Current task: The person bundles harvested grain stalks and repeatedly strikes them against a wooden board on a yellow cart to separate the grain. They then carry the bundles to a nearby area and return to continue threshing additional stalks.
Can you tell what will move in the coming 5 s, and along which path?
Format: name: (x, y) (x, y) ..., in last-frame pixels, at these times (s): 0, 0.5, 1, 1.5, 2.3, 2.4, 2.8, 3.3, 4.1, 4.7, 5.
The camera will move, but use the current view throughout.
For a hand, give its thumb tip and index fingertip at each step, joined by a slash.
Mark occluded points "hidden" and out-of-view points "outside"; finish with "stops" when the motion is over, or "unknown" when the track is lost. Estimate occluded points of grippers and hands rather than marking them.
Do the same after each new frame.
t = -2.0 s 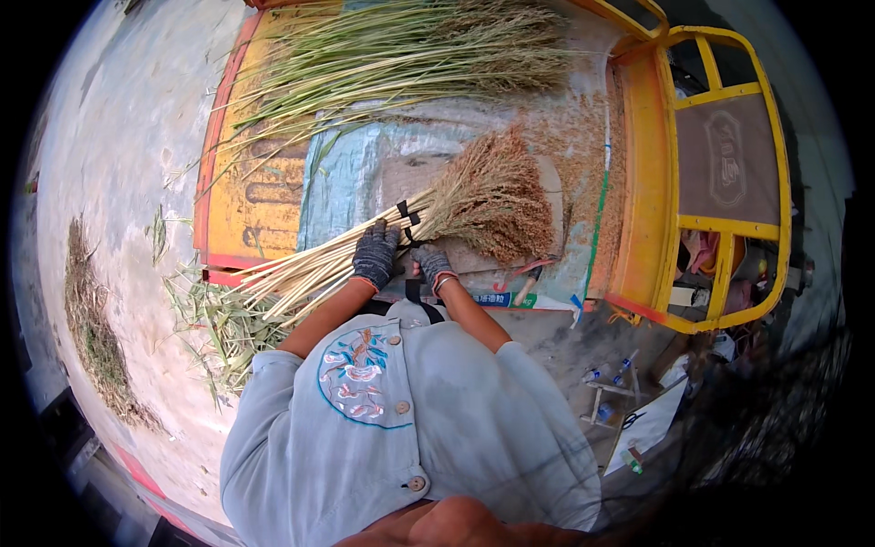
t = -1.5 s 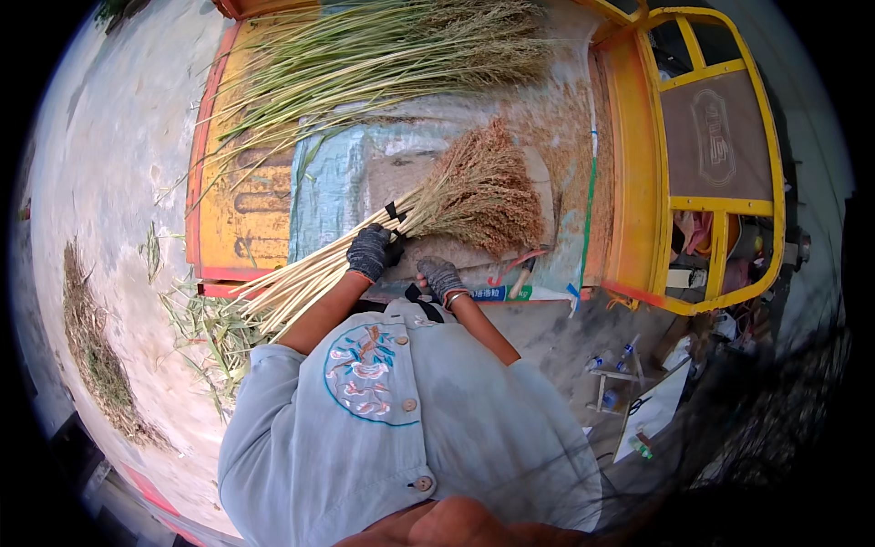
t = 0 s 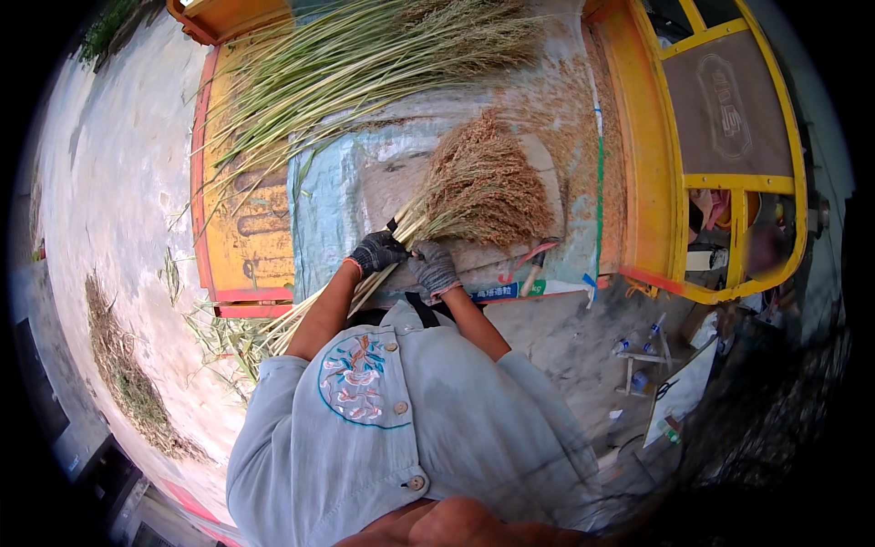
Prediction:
left hand: (407, 256)/(397, 245) (397, 244)/(390, 234) (403, 242)/(393, 222) (406, 240)/(394, 220) (406, 233)/(394, 222) (405, 235)/(393, 219) (403, 236)/(393, 216) (412, 248)/(404, 244) (398, 284)/(398, 280) (386, 277)/(367, 230) (386, 260)/(378, 230)
right hand: (412, 258)/(415, 253) (401, 255)/(408, 250) (413, 259)/(416, 257) (418, 249)/(419, 251) (417, 264)/(421, 273) (424, 263)/(425, 265) (413, 249)/(411, 247) (419, 242)/(416, 245) (417, 234)/(415, 233) (420, 257)/(421, 252) (420, 224)/(410, 225)

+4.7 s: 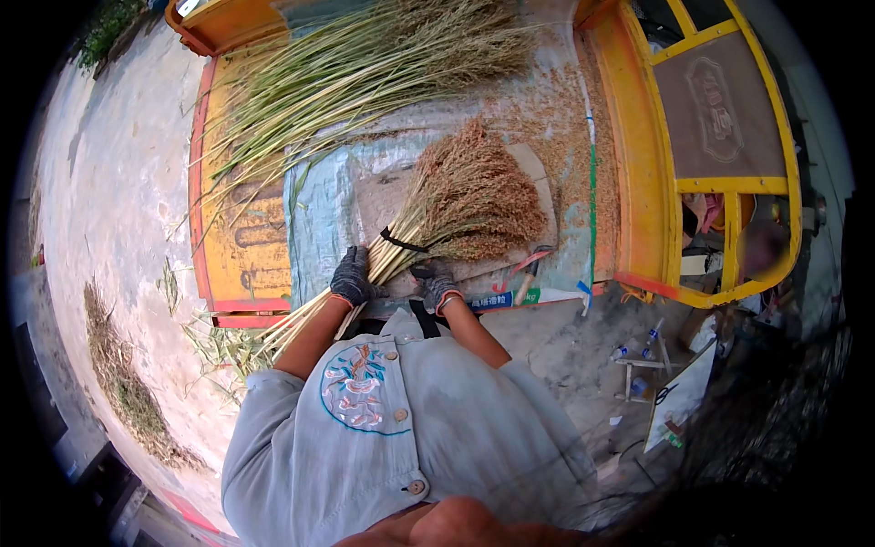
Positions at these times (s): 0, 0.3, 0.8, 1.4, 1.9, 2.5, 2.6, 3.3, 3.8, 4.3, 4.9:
large bundle of reddish sorghum stalks: (413, 230) (417, 230) (359, 141) (332, 139) (330, 139) (327, 144) (330, 140) (318, 145) stops
black tie strap: (401, 242) (400, 237) (350, 149) (324, 149) (318, 139) (310, 141) (308, 153) stops
small bunch of sorghum stalks: hidden hidden hidden hidden hidden hidden hidden hidden (313, 90) (375, 181) (375, 188)
left hand: (381, 288)/(362, 241) (381, 271)/(373, 241) (315, 191)/(319, 157) (304, 184)/(305, 164) (319, 167)/(310, 154) (327, 176)/(315, 152) (334, 181)/(318, 156) (312, 174)/(303, 157) (310, 134)/(303, 112) (374, 208)/(378, 201) (370, 224)/(370, 217)
right hand: (415, 268)/(417, 263) (415, 235)/(405, 235) (365, 143)/(346, 146) (387, 195)/(379, 195) (436, 269)/(437, 264) (441, 282)/(441, 279) (440, 284)/(441, 282) (441, 284)/(442, 284) (441, 283)/(441, 284) (430, 272)/(430, 273) (371, 205)/(369, 206)

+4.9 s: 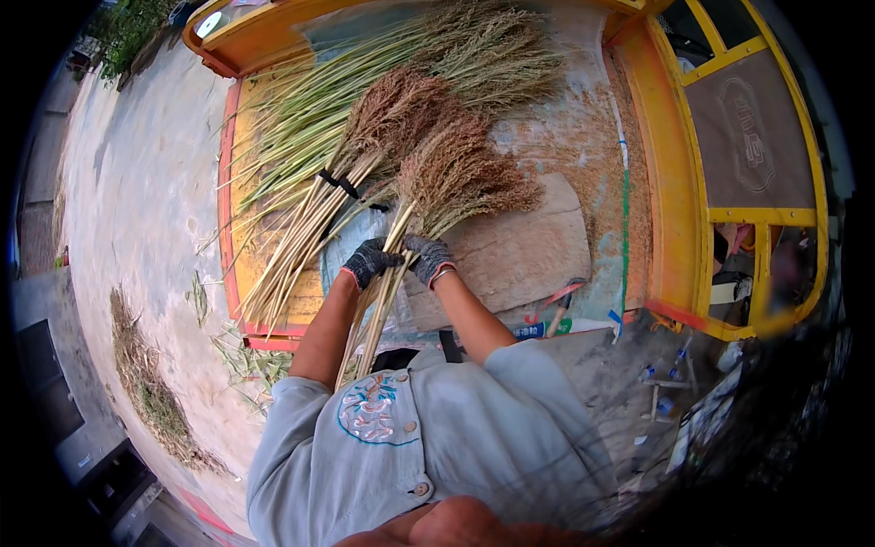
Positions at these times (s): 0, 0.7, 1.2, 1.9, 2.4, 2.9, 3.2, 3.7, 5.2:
small bunch of sorghum stalks: (407, 222) (397, 238) (431, 244) (464, 288) (496, 295) (476, 294) (466, 292) (466, 293) (485, 295)
small bunch of sorghum stalks: hidden (343, 209) (382, 219) (443, 269) (417, 258) (433, 269) (449, 278) (449, 278) (371, 216)
left hand: (403, 260)/(403, 251) (350, 246)/(338, 239) (389, 258)/(374, 248) (434, 306)/(426, 299) (412, 288)/(399, 285) (429, 307)/(423, 300) (441, 313)/(437, 305) (438, 316)/(445, 313) (371, 233)/(357, 224)
right hand: (403, 237)/(401, 238) (392, 200)/(396, 212) (420, 229)/(416, 239) (456, 278)/(448, 286) (488, 278)/(483, 295) (465, 280)/(459, 291) (461, 278)/(451, 285) (463, 279)/(451, 285) (465, 291)/(458, 298)

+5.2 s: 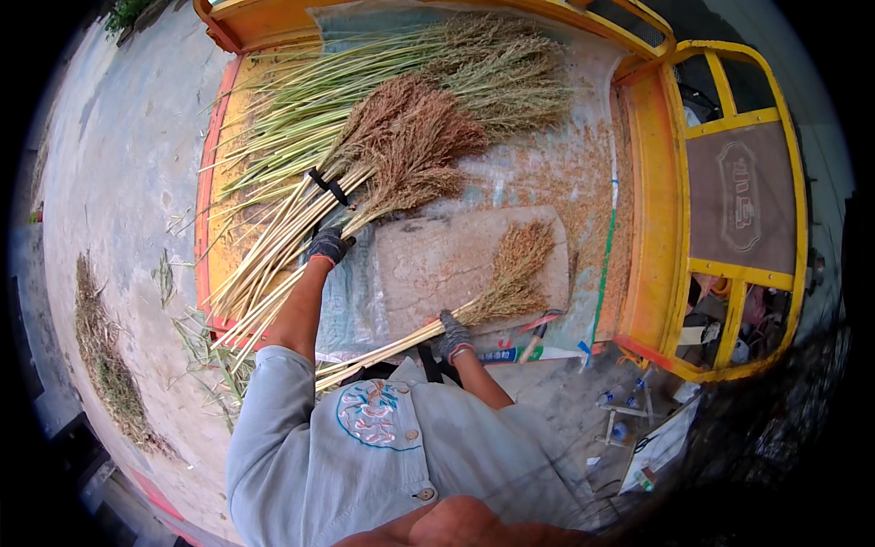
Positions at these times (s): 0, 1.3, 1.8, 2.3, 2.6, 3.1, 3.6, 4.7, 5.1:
small bunch of sorghum stalks: (462, 316) (447, 308) (463, 310) (451, 308) (460, 303) (471, 302) (483, 292) stops
small bunch of sorghum stalks: (358, 223) (378, 211) stops
cleaver with wooden handle: (532, 343) (532, 343) (532, 343) (532, 343) (532, 343) (568, 299) (610, 308) (536, 291) (556, 280)
red string: (537, 323) hidden (546, 314) (559, 317) (610, 309) stops
left hand: (356, 241)/(342, 228) (428, 342)/(418, 336) (444, 351)/(427, 353) (430, 357)/(415, 343) (435, 351)/(415, 341) (438, 346)/(426, 324) (461, 335)/(451, 334) (462, 324)/(448, 341) (464, 321)/(451, 341)
right hand: (443, 310)/(435, 315) (486, 303)/(495, 295) (533, 311)/(541, 314) (566, 307)/(565, 307) (599, 317)/(608, 321) (518, 311)/(518, 310) (566, 322)/(564, 315) (521, 313)/(524, 311) (532, 300)/(536, 298)

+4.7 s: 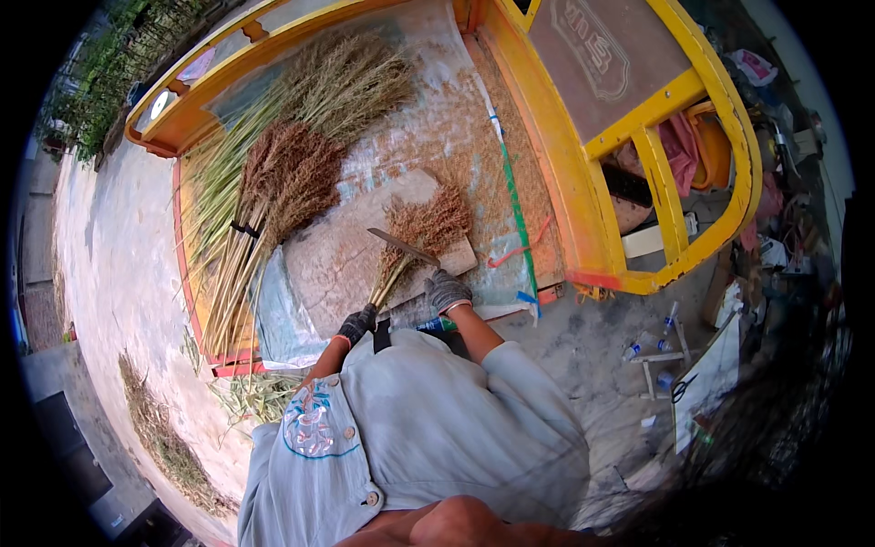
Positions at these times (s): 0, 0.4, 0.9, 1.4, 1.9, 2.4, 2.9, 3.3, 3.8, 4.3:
small bunch of sorghum stalks: (392, 273) (390, 274) (383, 279) (389, 281) (381, 283) (366, 281) (365, 270) (388, 281) (383, 287) (392, 281)
cleaver with wooden handle: (413, 252) (435, 234) (399, 268) (429, 245) (481, 181) (420, 281) (442, 272) (465, 283) (414, 283) (453, 212)
left hand: (372, 306)/(373, 326) (373, 303)/(373, 326) (368, 303)/(370, 324) (370, 314)/(371, 332) (361, 320)/(368, 336) (368, 322)/(371, 323) (371, 302)/(367, 307) (379, 311)/(368, 306) (371, 319)/(359, 316) (380, 317)/(371, 315)
right hand: (429, 280)/(439, 279) (440, 265)/(452, 263) (407, 297)/(414, 283) (436, 261)/(446, 260) (479, 199)/(489, 206) (430, 311)/(441, 309) (445, 294)/(456, 290) (471, 308)/(480, 304) (427, 303)/(436, 298) (465, 233)/(476, 237)

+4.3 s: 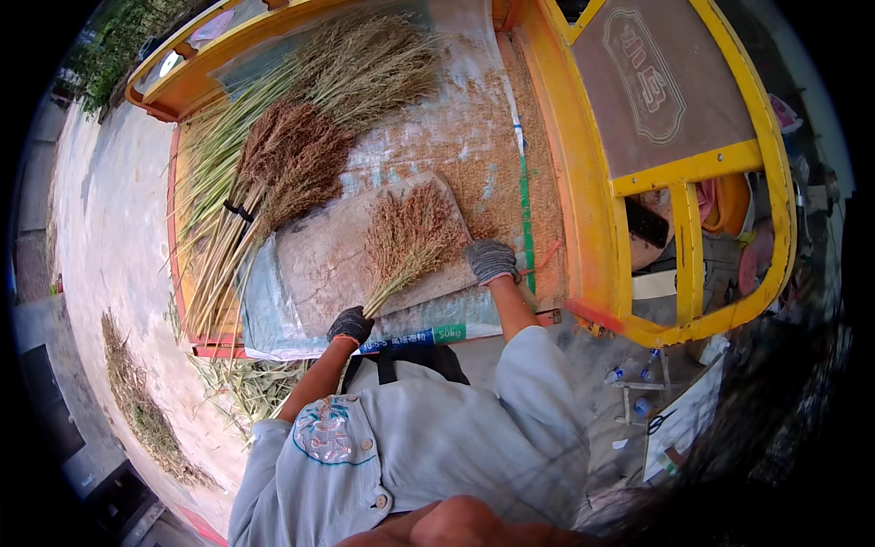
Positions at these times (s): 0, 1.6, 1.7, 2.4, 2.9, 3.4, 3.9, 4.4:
small bunch of sorghum stalks: (388, 284) (387, 281) (388, 281) (325, 304) (387, 286) (380, 283) stops
cleaver with wooden handle: (463, 226) (439, 247) (439, 248) (445, 214) (410, 265) (478, 217) (420, 239) (446, 210)
left hand: (372, 322)/(362, 317) (385, 323)/(383, 329) (385, 324)/(382, 329) (323, 351)/(319, 355) (370, 311)/(357, 307) (367, 308)/(352, 308) (361, 304)/(346, 303) (362, 303)/(348, 299)
right hand: (473, 247)/(482, 252) (442, 257)/(450, 252) (442, 258)/(449, 252) (446, 237)/(456, 241) (425, 286)/(436, 283) (477, 235)/(487, 243) (430, 255)/(438, 255) (450, 238)/(461, 241)

